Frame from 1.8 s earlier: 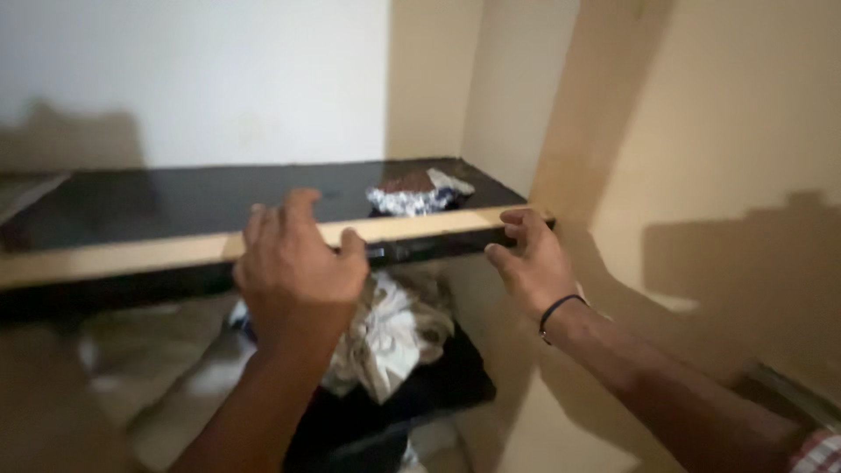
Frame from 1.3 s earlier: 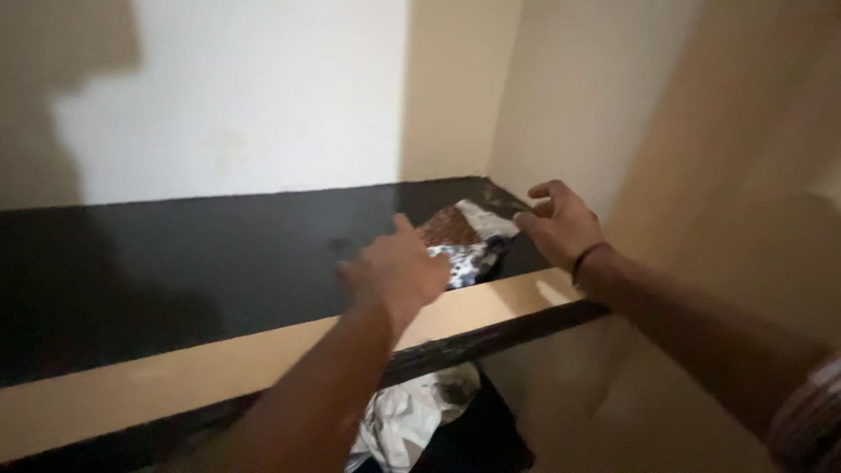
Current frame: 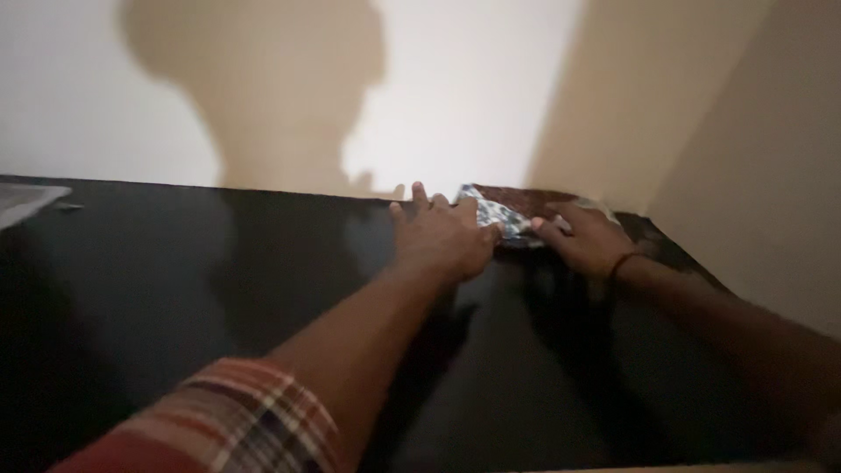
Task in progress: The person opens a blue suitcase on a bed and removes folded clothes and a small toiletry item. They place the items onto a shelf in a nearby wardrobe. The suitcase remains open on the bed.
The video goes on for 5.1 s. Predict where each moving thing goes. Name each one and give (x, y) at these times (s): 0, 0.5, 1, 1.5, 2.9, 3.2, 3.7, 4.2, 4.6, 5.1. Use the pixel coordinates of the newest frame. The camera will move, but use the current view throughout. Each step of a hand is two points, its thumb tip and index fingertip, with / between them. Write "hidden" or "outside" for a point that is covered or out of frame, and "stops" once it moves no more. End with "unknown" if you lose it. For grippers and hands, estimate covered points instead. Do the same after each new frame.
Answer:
small patterned cloth: (523, 214) (594, 253) stops
left hand: (501, 225)/(468, 205) (324, 234)/(248, 189) unknown
right hand: (532, 223)/(546, 208) (331, 295)/(361, 222) unknown

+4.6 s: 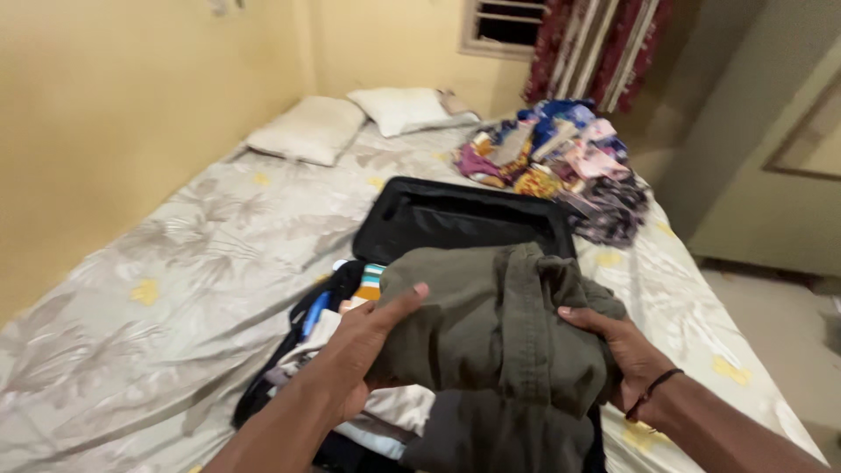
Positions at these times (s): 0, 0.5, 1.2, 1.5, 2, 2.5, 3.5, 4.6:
folded grey-olive trousers: (493, 325) (288, 309) outside hidden hidden hidden hidden hidden
left hand: (416, 288)/(407, 308) (110, 339)/(106, 310) unknown
right hand: (563, 308)/(548, 313) (384, 268)/(374, 273) outside unknown

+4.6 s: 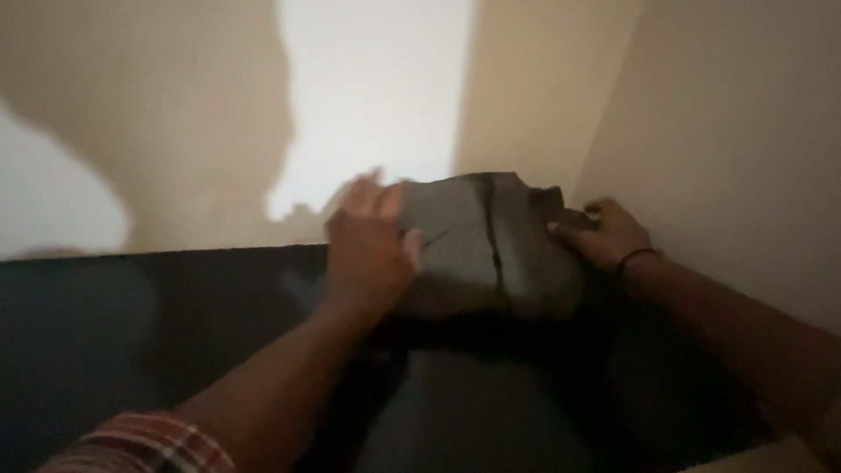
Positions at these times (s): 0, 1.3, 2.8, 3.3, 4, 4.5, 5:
folded grey-olive trousers: (476, 250) (467, 264) (444, 211) (445, 200) (484, 215) (457, 319) (457, 319)
left hand: (421, 237)/(397, 186) (448, 241)/(449, 214) (440, 254)/(414, 184) (411, 233)/(380, 192) (242, 335)/(201, 287) unknown
right hand: (551, 222)/(587, 216) (506, 244)/(506, 216) (516, 251)/(474, 181) (504, 244)/(491, 178) (492, 227)/(492, 171) outside/(162, 346) unknown

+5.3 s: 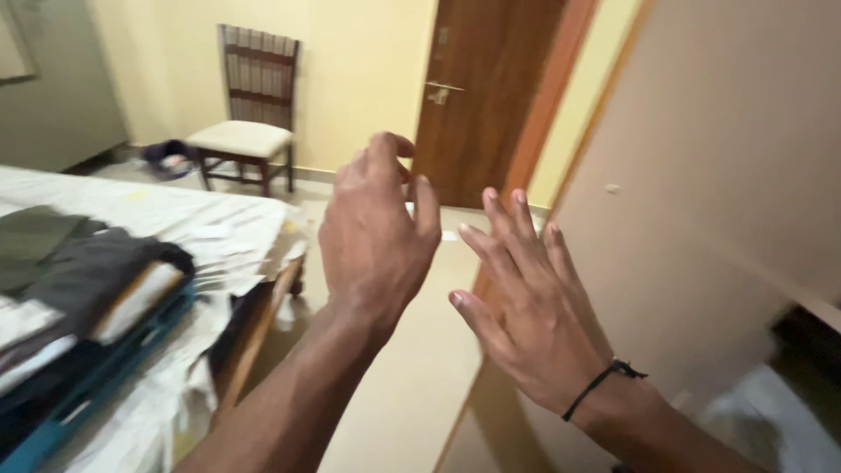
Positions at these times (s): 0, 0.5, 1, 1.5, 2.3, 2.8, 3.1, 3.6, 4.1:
folded white garment with black label: (24, 319) (24, 319) (24, 319) (24, 319) (24, 319) (24, 319) (24, 319) outside outside
left hand: (421, 183)/(402, 158) (246, 250)/(208, 194) (79, 206)/(28, 165) outside outside outside outside outside outside
right hand: (461, 298)/(470, 232) (344, 249)/(351, 197) (220, 207)/(246, 162) (137, 206)/(159, 168) (59, 156)/(55, 124) (56, 195)/(41, 165) (28, 211)/(17, 188) outside outside

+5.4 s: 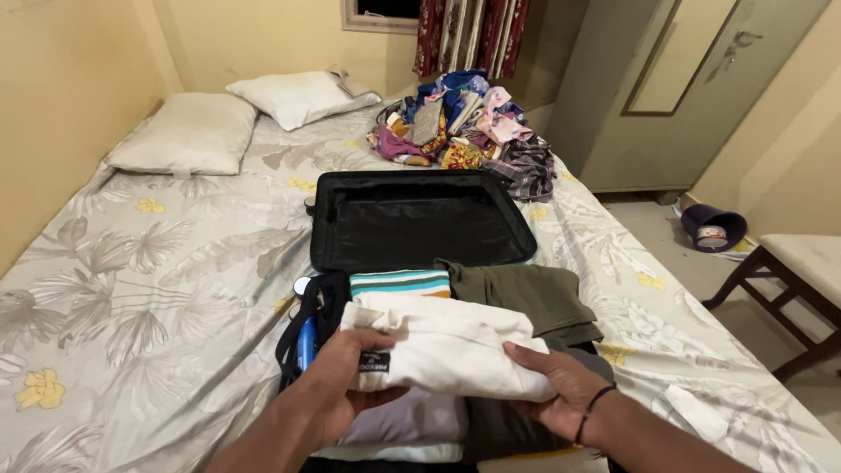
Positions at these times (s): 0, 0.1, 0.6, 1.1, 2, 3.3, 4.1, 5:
folded white garment with black label: (447, 348) (455, 348) (496, 329) (425, 333) outside outside hidden hidden
left hand: (387, 339)/(394, 337) (394, 336)/(401, 335) (444, 299)/(404, 294) (348, 321)/(299, 305) outside outside outside unknown
right hand: (510, 345)/(500, 346) (519, 341)/(512, 336) (548, 305)/(548, 291) (479, 299)/(478, 280) (161, 378)/(158, 370) (153, 262)/(164, 262) unknown

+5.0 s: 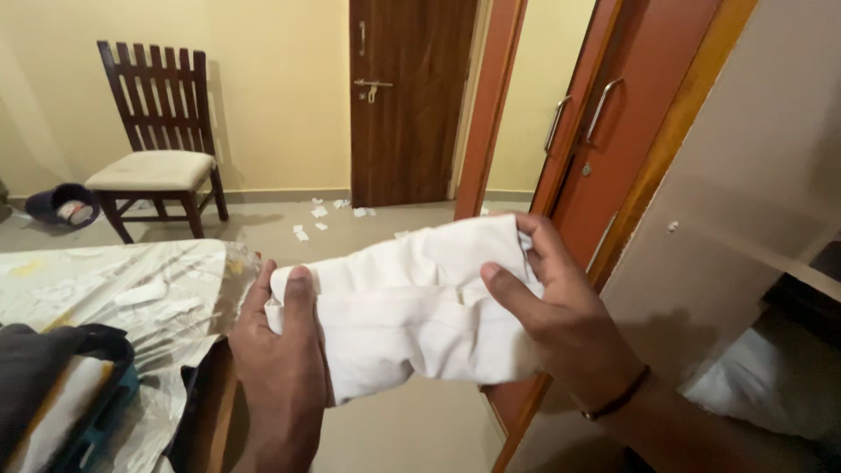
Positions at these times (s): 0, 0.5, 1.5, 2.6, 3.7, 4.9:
folded white garment with black label: (407, 309) (485, 364) outside outside outside outside
left hand: (315, 276)/(279, 267) (396, 296)/(357, 264) outside outside outside outside
right hand: (489, 271)/(489, 233) (594, 342)/(606, 307) outside outside outside outside

